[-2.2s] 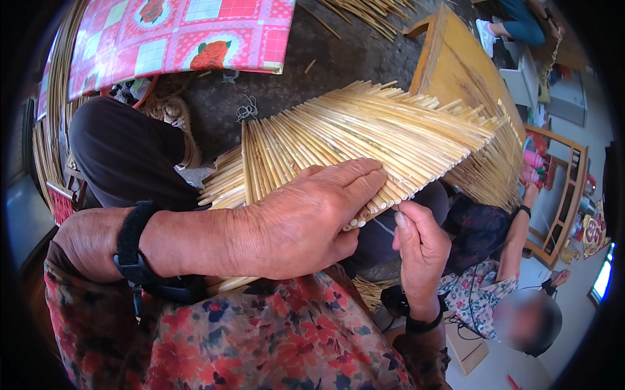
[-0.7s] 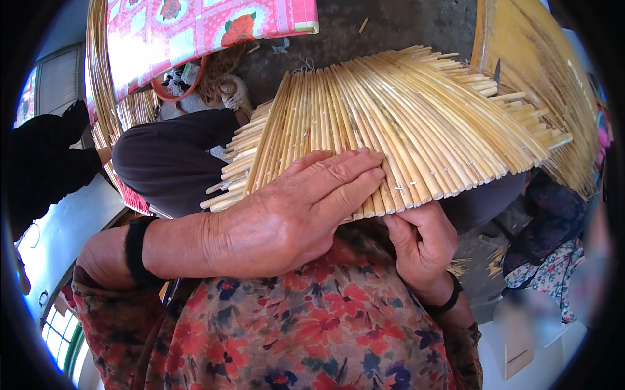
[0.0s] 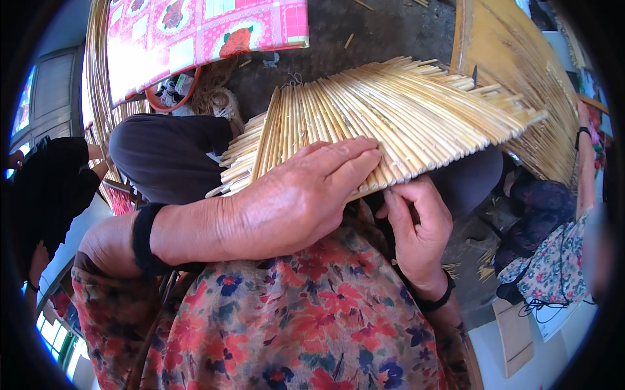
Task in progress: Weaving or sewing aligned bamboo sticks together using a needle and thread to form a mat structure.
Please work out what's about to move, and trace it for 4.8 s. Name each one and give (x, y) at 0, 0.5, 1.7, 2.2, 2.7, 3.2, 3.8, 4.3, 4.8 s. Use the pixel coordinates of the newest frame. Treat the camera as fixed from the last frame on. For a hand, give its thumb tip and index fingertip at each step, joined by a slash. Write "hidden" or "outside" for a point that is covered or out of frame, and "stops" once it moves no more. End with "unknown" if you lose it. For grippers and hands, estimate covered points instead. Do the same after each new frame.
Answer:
bamboo stick mat: (366, 127) (373, 114) (353, 20) (347, 12) (347, 10) (360, 22) (376, 100) (362, 113) (361, 113)
needle with white thread: (387, 195) (388, 178) (320, 32) (305, 22) (302, 24) (325, 38) (392, 181) (401, 189) (403, 189)
left hand: (330, 204)/(379, 151) (338, 184)/(380, 134) (276, 44)/(295, 7) (266, 36)/outside (262, 39)/outside (279, 59)/(285, 15) (345, 211)/(380, 134) (345, 214)/(384, 137) (344, 215)/(391, 140)
right hand: (386, 191)/(389, 183) (393, 188)/(396, 189) (353, 54)/(351, 35) (347, 41)/(347, 25) (345, 44)/(342, 26) (364, 63)/(362, 50) (396, 197)/(394, 187) (408, 213)/(401, 196) (410, 210)/(405, 194)

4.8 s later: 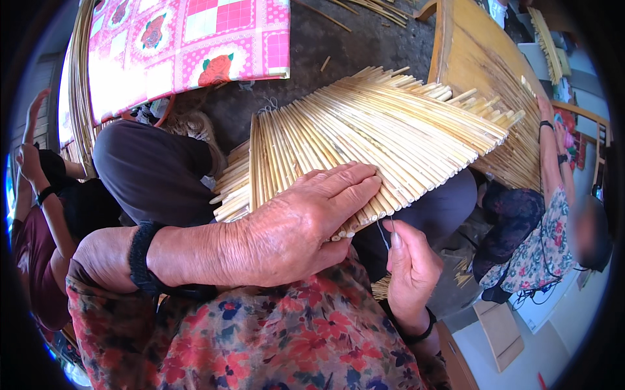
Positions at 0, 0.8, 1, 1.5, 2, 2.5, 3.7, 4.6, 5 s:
bamboo stick mat: (352, 151) (347, 153) (346, 153) (343, 154) (342, 150) (333, 155) (314, 151) (258, 170) (253, 172)
needle with white thread: (389, 224) (384, 227) (381, 228) (381, 230) (383, 232) (386, 237) (318, 153) (323, 147) (324, 160)
left hand: (335, 244)/(379, 179) (337, 244)/(383, 179) (337, 242)/(383, 178) (337, 239)/(382, 178) (349, 227)/(389, 180) (361, 217)/(391, 176) (283, 146)/(331, 119) (291, 188)/(310, 159) (308, 219)/(327, 191)
right hand: (393, 236)/(389, 221) (394, 223)/(392, 210) (393, 221)/(392, 209) (397, 223)/(394, 212) (397, 203)/(393, 204) (411, 190)/(404, 195) (460, 151)/(461, 145) (330, 140)/(343, 143) (335, 150)/(349, 157)

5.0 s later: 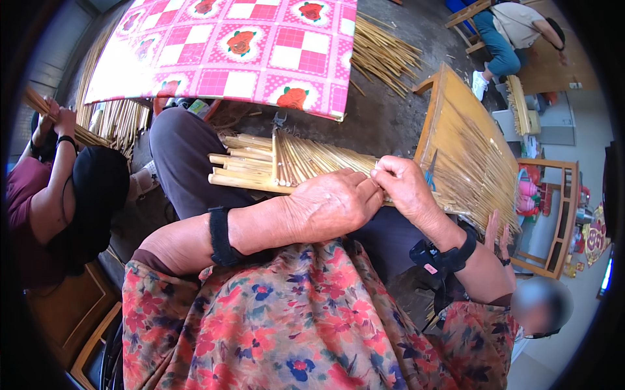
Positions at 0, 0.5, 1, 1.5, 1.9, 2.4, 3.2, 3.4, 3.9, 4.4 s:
bamboo stick mat: (327, 171) (333, 168) (322, 169) (308, 163) (306, 153) (309, 154) (309, 154) (309, 154) (315, 156) (314, 159)
needle with white thread: (374, 172) (410, 157) (392, 156) (353, 165) (351, 153) (352, 166) (359, 158) (357, 155) (367, 142) (396, 97)
left hand: (356, 211)/(373, 192) (350, 190)/(365, 177) (330, 183)/(344, 170) (316, 188)/(335, 174) (337, 183)/(330, 184) (319, 225)/(320, 227) (312, 219)/(317, 221) (284, 206)/(301, 187) (331, 165)/(350, 150) (338, 177)/(359, 163)
right hand: (374, 171)/(380, 177) (438, 93)/(429, 98) (402, 133)/(391, 120) (356, 156)/(357, 159) (351, 147)/(355, 153) (356, 146)/(358, 150) (362, 134)/(358, 136) (362, 133)/(356, 136) (369, 110)/(359, 112) (416, 51)/(408, 48)

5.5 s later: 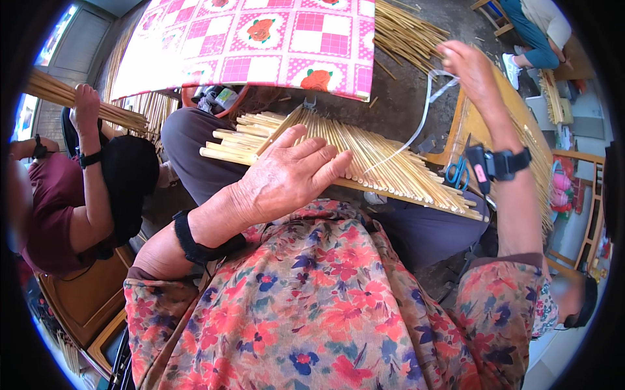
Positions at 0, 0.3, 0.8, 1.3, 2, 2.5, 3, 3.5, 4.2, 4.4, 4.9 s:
bamboo stick mat: (337, 158) (334, 162) (328, 156) (315, 154) (309, 158) (309, 158) (313, 158) (325, 143) (329, 140) (332, 139) (324, 141)
needle with white thread: (435, 88) (420, 128) (383, 129) (361, 162) (356, 165) (355, 166) (353, 160) (344, 125) (371, 111) (372, 116) (363, 124)
left hand: (320, 182)/(345, 156) (315, 195)/(333, 175) (327, 198)/(345, 177) (322, 199)/(339, 181) (319, 201)/(338, 183) (317, 204)/(336, 185) (317, 191)/(333, 172) (314, 138)/(330, 121) (317, 125)/(331, 106) (316, 127)/(329, 108) (313, 141)/(324, 118)
right hand: (432, 46)/(424, 42) (442, 85)/(432, 79) (405, 135)/(405, 127) (379, 187)/(368, 176) (377, 188)/(368, 185) (373, 192)/(363, 185) (370, 175)/(365, 172) (361, 126)/(349, 119) (373, 105)/(359, 102) (371, 108)/(354, 105) (368, 116)/(347, 114)

